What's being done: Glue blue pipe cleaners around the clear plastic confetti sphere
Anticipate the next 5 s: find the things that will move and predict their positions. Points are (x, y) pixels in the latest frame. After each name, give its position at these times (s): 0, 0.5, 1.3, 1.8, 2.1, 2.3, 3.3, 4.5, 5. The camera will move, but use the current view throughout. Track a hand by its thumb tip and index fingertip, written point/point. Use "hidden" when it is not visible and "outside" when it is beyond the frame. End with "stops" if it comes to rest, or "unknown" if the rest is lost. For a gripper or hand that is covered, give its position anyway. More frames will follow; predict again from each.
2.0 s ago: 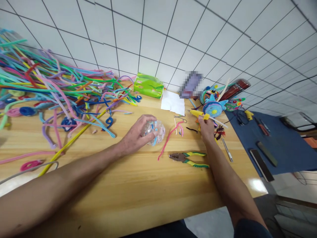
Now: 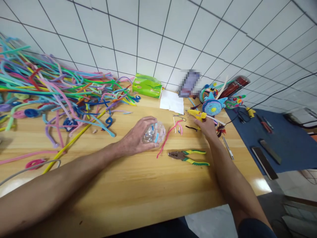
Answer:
yellow hot glue gun: (199, 116) (193, 121) (179, 124) (176, 121) stops
right hand: (194, 119)/(197, 119) (191, 130)/(192, 131) (179, 134)/(180, 135) (179, 130)/(181, 138) (178, 128)/(182, 139) (179, 129)/(185, 140) stops

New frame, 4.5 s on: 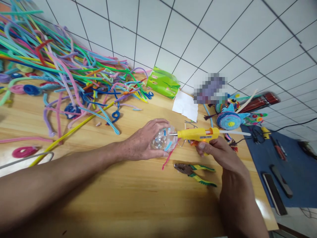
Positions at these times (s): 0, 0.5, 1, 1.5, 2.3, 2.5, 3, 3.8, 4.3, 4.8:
clear plastic confetti sphere with blue pipe cleaner: (164, 139) (165, 139) (164, 138) (164, 138) (164, 134) (163, 130) (165, 125) stops
yellow hot glue gun: (201, 135) (201, 137) (202, 136) (201, 138) (197, 131) (195, 126) (196, 123) (197, 128) stops
left hand: (167, 155)/(174, 128) (167, 155)/(174, 129) (167, 155)/(174, 129) (167, 156)/(174, 129) (165, 149)/(172, 123) (165, 146)/(170, 119) (167, 140)/(170, 114) (167, 143)/(173, 116) stops
right hand: (199, 145)/(201, 153) (197, 146)/(200, 155) (197, 145)/(198, 152) (197, 146)/(193, 150) (194, 141)/(191, 145) (192, 136)/(191, 138) (192, 132)/(192, 135) (193, 136)/(190, 138) (195, 134)/(192, 140) (194, 134)/(192, 140)

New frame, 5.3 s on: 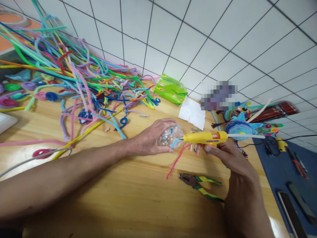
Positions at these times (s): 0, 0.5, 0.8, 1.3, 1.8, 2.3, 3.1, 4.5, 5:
yellow hot glue gun: (207, 138) (207, 135) (207, 135) (208, 135) (207, 136) (207, 137) (207, 138) (221, 127) (225, 130)
right hand: (201, 147)/(198, 149) (202, 144)/(200, 148) (202, 143)/(199, 146) (202, 143)/(199, 147) (202, 145)/(199, 147) (203, 145)/(200, 150) (203, 145)/(200, 150) (218, 135)/(220, 138) (179, 143)/(185, 136)

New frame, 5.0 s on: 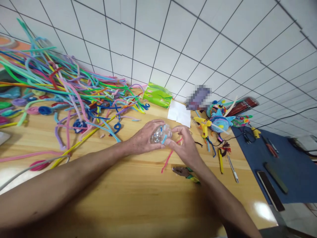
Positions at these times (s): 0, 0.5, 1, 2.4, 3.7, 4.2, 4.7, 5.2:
small metal scissors: hidden (187, 130) (187, 130) (186, 127) (169, 139) stops
right hand: (168, 138)/(172, 132) (165, 137)/(169, 127) (164, 137)/(169, 126) (186, 126)/(187, 128) (171, 139)/(167, 140) stops

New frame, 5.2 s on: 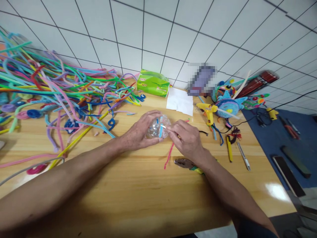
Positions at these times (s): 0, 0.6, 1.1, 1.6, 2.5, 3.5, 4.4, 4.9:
small metal scissors: (167, 129) (166, 130) (166, 131) (166, 132) (165, 133) (166, 134) (175, 130) (189, 123)
left hand: (161, 139)/(164, 116) (160, 132)/(164, 118) (160, 136)/(164, 118) stops
right hand: (170, 129)/(166, 132) (168, 130)/(166, 134) (169, 131)/(164, 134) (169, 131)/(165, 135) (170, 132)/(167, 138) (170, 134)/(170, 143) (175, 128)/(172, 130) (165, 137)/(167, 117)

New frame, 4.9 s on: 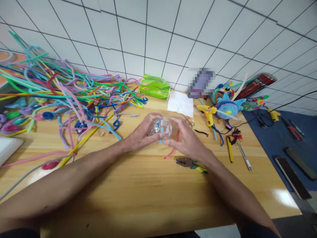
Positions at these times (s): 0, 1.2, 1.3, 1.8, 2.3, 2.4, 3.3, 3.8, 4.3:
left hand: (163, 135)/(164, 119) (161, 127)/(160, 116) (162, 129)/(160, 115) (161, 122)/(159, 112) (164, 130)/(159, 110) (165, 135)/(162, 111) (163, 142)/(164, 119) (159, 120)/(157, 119) (161, 120)/(156, 125)
right hand: (166, 137)/(168, 118) (160, 142)/(165, 114) (159, 142)/(167, 113) (165, 135)/(159, 125) (162, 137)/(159, 130) (160, 141)/(157, 130) (161, 142)/(161, 117) (159, 145)/(165, 115) (158, 144)/(162, 120)

